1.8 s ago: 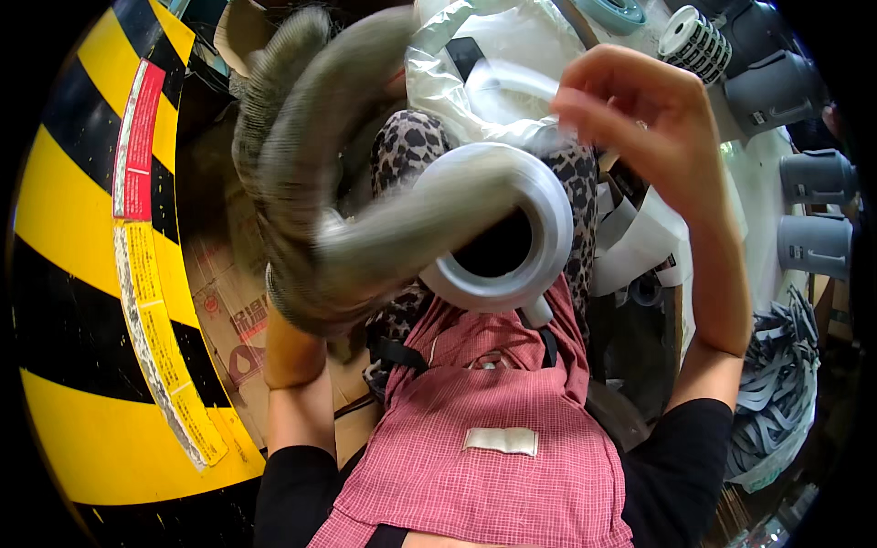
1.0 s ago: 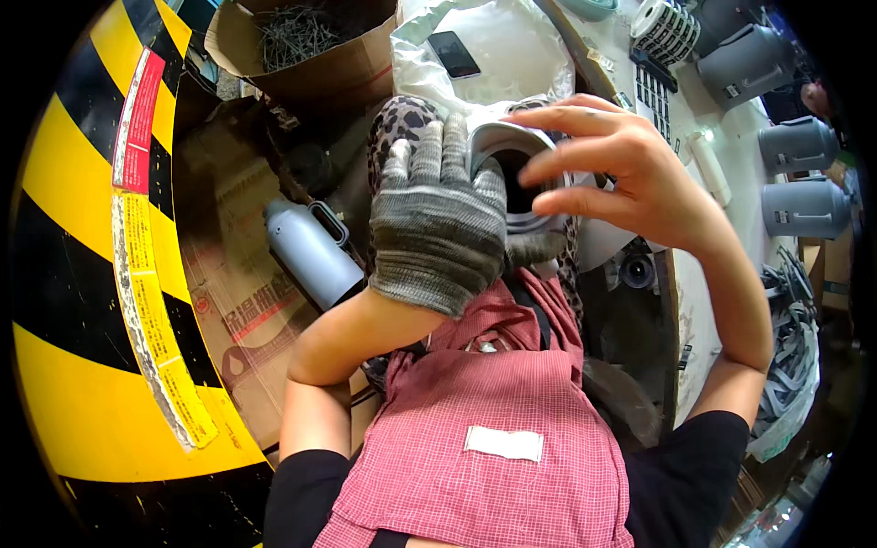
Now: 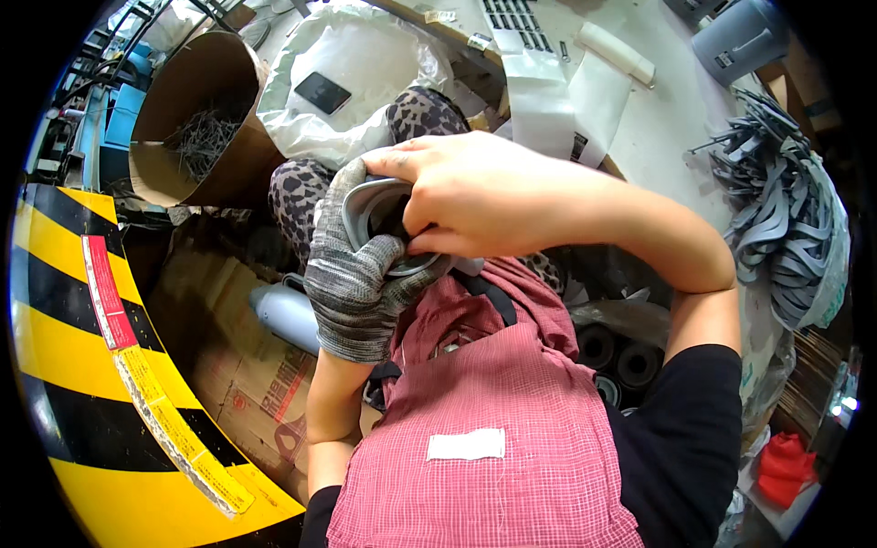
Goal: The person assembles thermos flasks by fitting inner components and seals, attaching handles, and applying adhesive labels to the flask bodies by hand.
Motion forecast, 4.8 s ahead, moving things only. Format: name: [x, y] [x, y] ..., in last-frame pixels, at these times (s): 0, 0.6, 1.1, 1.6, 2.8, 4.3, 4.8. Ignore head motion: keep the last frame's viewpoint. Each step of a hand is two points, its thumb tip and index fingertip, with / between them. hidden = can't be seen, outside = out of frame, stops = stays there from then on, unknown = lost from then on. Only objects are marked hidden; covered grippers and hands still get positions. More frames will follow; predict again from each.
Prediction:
grey thermos flask body: [395, 230] [386, 226] [386, 224] [378, 230] [387, 208] [387, 218] [390, 218]
black barcode sticker: hidden hidden hidden hidden hidden [466, 266] [439, 268]
left hand: [436, 254]/[400, 177] [415, 257]/[381, 204] [287, 123]/[304, 123] [281, 128]/[304, 133] [303, 136]/[303, 124] [448, 313]/[391, 257] [431, 291]/[424, 258]
right hand: [426, 236]/[431, 220] [458, 216]/[435, 213] [615, 54]/[616, 47] [619, 63]/[619, 54] [621, 89]/[626, 84] [471, 244]/[462, 210] [437, 252]/[443, 224]

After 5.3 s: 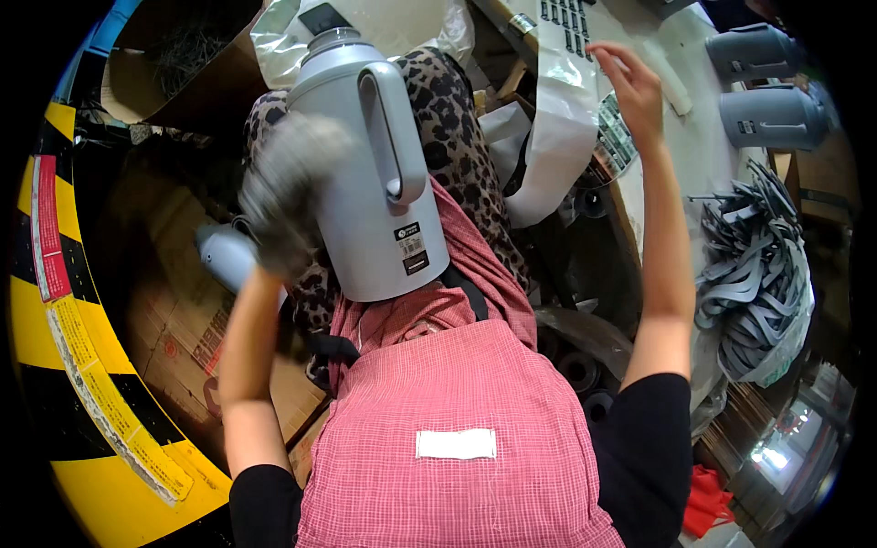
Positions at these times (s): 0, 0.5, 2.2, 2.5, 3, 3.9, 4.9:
grey thermos flask body: [370, 171] [358, 188] [374, 181] [373, 183] [352, 181] [345, 86] [462, 184]
round grey base cap: hidden hidden hidden hidden hidden [572, 310] [667, 272]
narrow black logo sticker: hidden hidden [373, 104] [366, 108] [309, 89] [206, 134] [326, 231]
left hand: [339, 163]/[354, 132] [278, 52]/[291, 47] [349, 101]/[335, 109] [299, 108]/[281, 120] [286, 48]/[323, 40] [199, 69]/[221, 59] [344, 167]/[342, 149]
right hand: [591, 55]/[586, 46] [565, 31]/[564, 20] [383, 94]/[391, 93] [426, 98]/[440, 89] [598, 322]/[598, 318] [611, 323]/[609, 294] [604, 376]/[647, 336]

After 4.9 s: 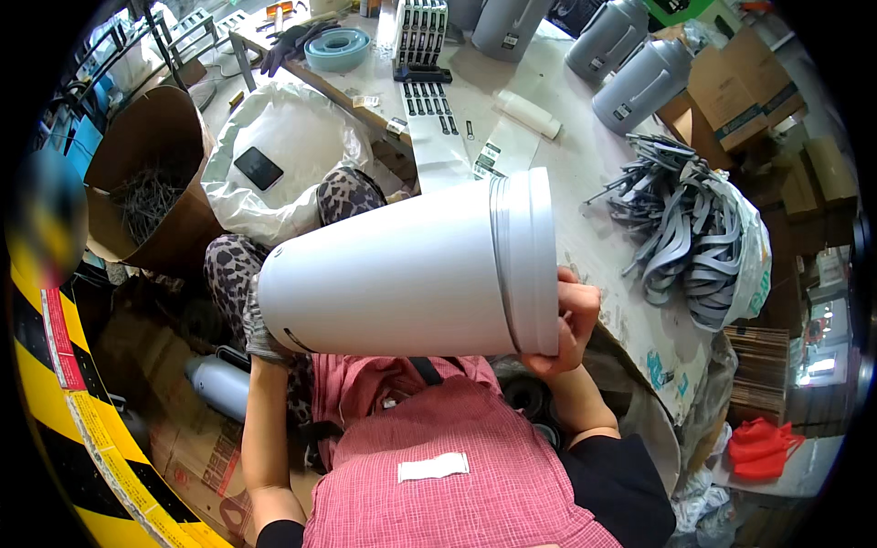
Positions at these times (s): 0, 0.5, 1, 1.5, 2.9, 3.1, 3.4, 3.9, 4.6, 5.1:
grey thermos flask body: [391, 274] [299, 326] [266, 306] [318, 350] [348, 373] [310, 389] [259, 248] [598, 35] [622, 84] [622, 84]
grey thermos flask body: [219, 386] [219, 386] [219, 386] [219, 386] [219, 386] [219, 386] [219, 386] [231, 390] [205, 389] [253, 295]
round grey base cap: [532, 260] [417, 347] [381, 331] hidden [257, 299] [231, 312] [355, 345] [517, 67] hidden hidden
curved grey carrying handle: hidden hidden [683, 273] [486, 108] [293, 224] [275, 219] [79, 258] [599, 19] hidden hidden
narrow black logo sticker: [293, 338] hidden hidden hidden hidden hidden [273, 318] hidden hidden hidden
left hand: [295, 284]/[290, 270] [115, 315]/[118, 245] [130, 284]/[136, 243] [372, 426]/[301, 390] [280, 333]/[281, 303] [271, 386]/[265, 341] [238, 292]/[212, 253] [231, 389]/[229, 388] [229, 427]/[227, 425] [274, 330]/[258, 297]
right hand: [524, 365]/[537, 314] [551, 260]/[539, 248] [707, 248]/[706, 236] [460, 163]/[493, 100] [415, 257]/[410, 203] [415, 284]/[392, 243] [307, 199]/[285, 202] [635, 77]/[638, 72] [560, 77]/[572, 69] [344, 279]/[254, 173]

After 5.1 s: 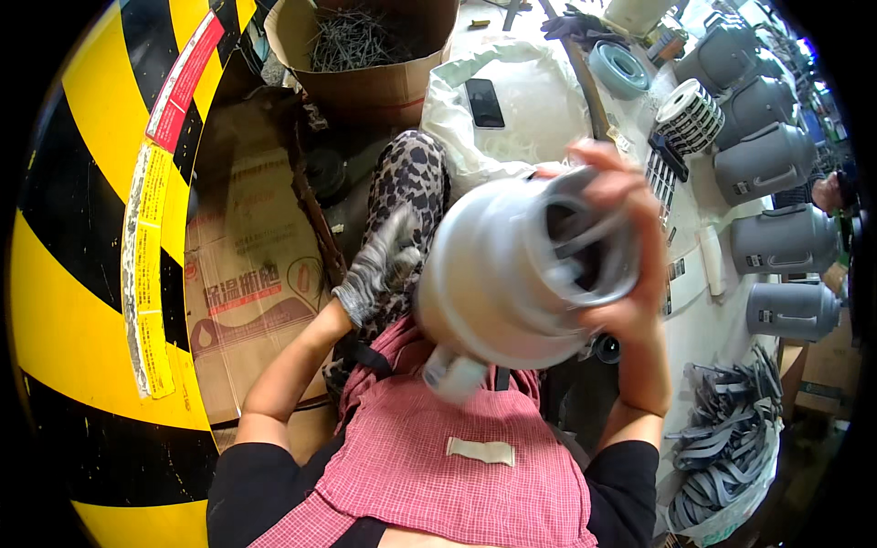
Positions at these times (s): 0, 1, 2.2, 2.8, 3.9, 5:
grey thermos flask body: [518, 274] outside [480, 209] [489, 248] [516, 260] [473, 227]
white seal ring: hidden hidden [551, 171] [497, 258] hidden hidden
left hand: [414, 256]/[414, 212] [318, 62]/[293, 24] [470, 207]/[496, 159] [492, 257]/[471, 219] [498, 280]/[494, 233] [425, 208]/[435, 146]
right hand: [597, 332]/[601, 172] [604, 128]/[610, 89] [537, 163]/[537, 147] [517, 230]/[506, 200] [539, 286]/[543, 282] [679, 264]/[675, 246]

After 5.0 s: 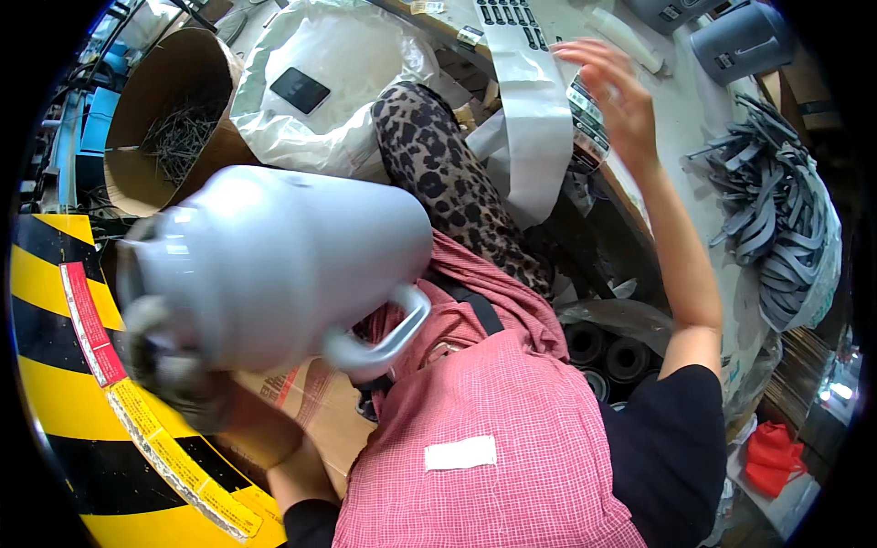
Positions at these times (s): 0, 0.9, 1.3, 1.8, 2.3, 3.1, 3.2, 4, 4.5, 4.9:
grey thermos flask body: [281, 267] [379, 241] [385, 231] [375, 249] [380, 244] [365, 247] [370, 246] [381, 231] [360, 232] [365, 234]
black barcode sticker: hidden [595, 80] [581, 104] [436, 302] [429, 299] hidden hidden hidden hidden hidden
narrow black logo sticker: hidden hidden hidden hidden hidden hidden [532, 35] [535, 36] [378, 190] [339, 178]
left hand: [218, 310]/[185, 255] [271, 139]/[288, 124] [304, 181]/[294, 155] [447, 353]/[376, 286] [439, 328]/[436, 294] [266, 143]/[266, 138] [263, 149]/[271, 138] [302, 124]/[305, 110] [294, 220]/[321, 203] [322, 180]/[321, 184]
right hand: [574, 72]/[556, 58] [601, 73]/[602, 70] [595, 114]/[593, 107] [443, 279]/[442, 258] [463, 264]/[490, 247] [528, 25]/[526, 16] [529, 24]/[527, 17] [529, 29]/[527, 21] [400, 165]/[395, 154] [352, 169]/[356, 162]

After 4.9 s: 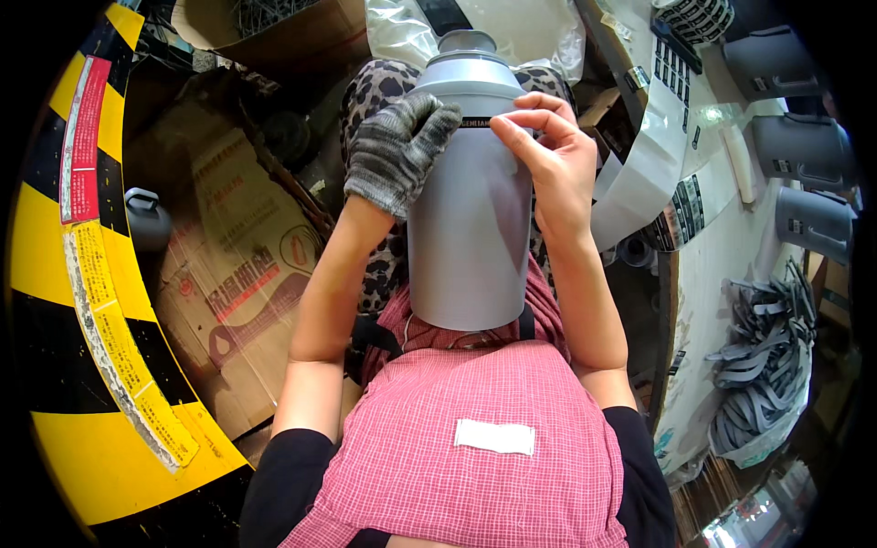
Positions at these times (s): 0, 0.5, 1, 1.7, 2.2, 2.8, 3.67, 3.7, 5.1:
grey thermos flask body: [469, 192] [468, 189] [345, 247] [312, 330] [308, 340] [299, 291] [353, 214] [354, 217] [348, 125]
narrow black logo sticker: [473, 122] [466, 117] hidden hidden hidden hidden hidden hidden [235, 212]
left hand: [453, 112]/[443, 114] [430, 104]/[403, 101] [199, 177]/[229, 124] [160, 347]/[153, 291] [144, 362]/[132, 308] [142, 349]/[125, 286] [249, 157]/[245, 80] [254, 155]/[249, 79] [182, 178]/[202, 150]
right hand: [499, 124]/[502, 119] [504, 116]/[521, 88] [493, 180]/[497, 157] [580, 178]/[570, 155] [445, 180]/[434, 170] [485, 117]/[471, 100] [550, 393]/[558, 389] [555, 391]/[563, 387] [534, 347]/[538, 327]

